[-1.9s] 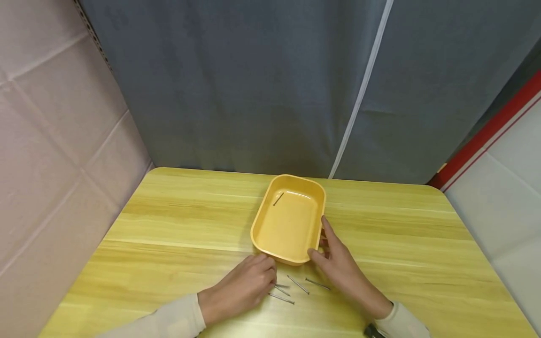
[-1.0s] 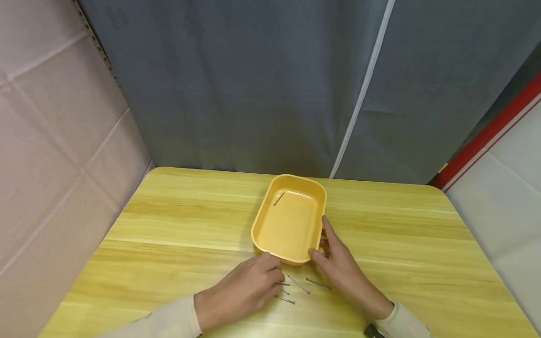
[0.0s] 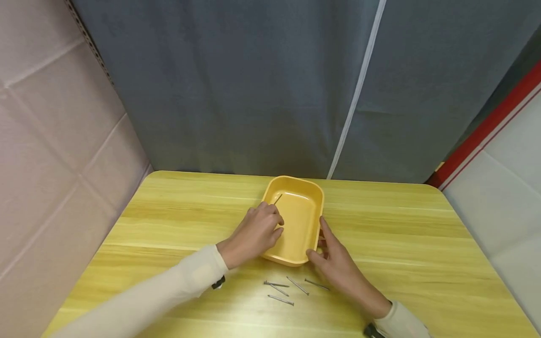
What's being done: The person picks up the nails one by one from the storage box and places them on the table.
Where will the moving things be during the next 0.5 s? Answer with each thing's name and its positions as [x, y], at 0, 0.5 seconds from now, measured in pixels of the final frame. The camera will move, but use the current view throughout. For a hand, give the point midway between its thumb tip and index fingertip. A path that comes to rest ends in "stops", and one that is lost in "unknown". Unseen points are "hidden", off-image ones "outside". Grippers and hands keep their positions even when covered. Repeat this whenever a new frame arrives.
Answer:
left hand: [282, 230] [278, 220]

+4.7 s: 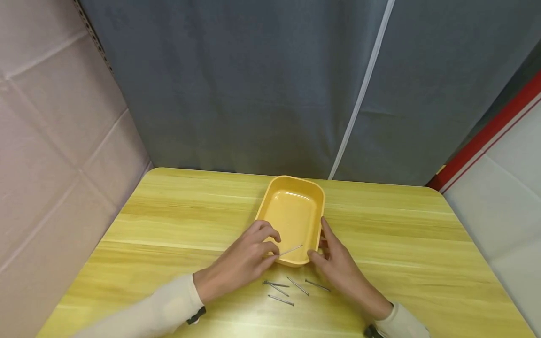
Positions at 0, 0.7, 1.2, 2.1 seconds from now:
thin metal nail: [290, 250] [282, 282] [291, 291] [297, 299]
left hand: [278, 260] [277, 288] [280, 297] [287, 304]

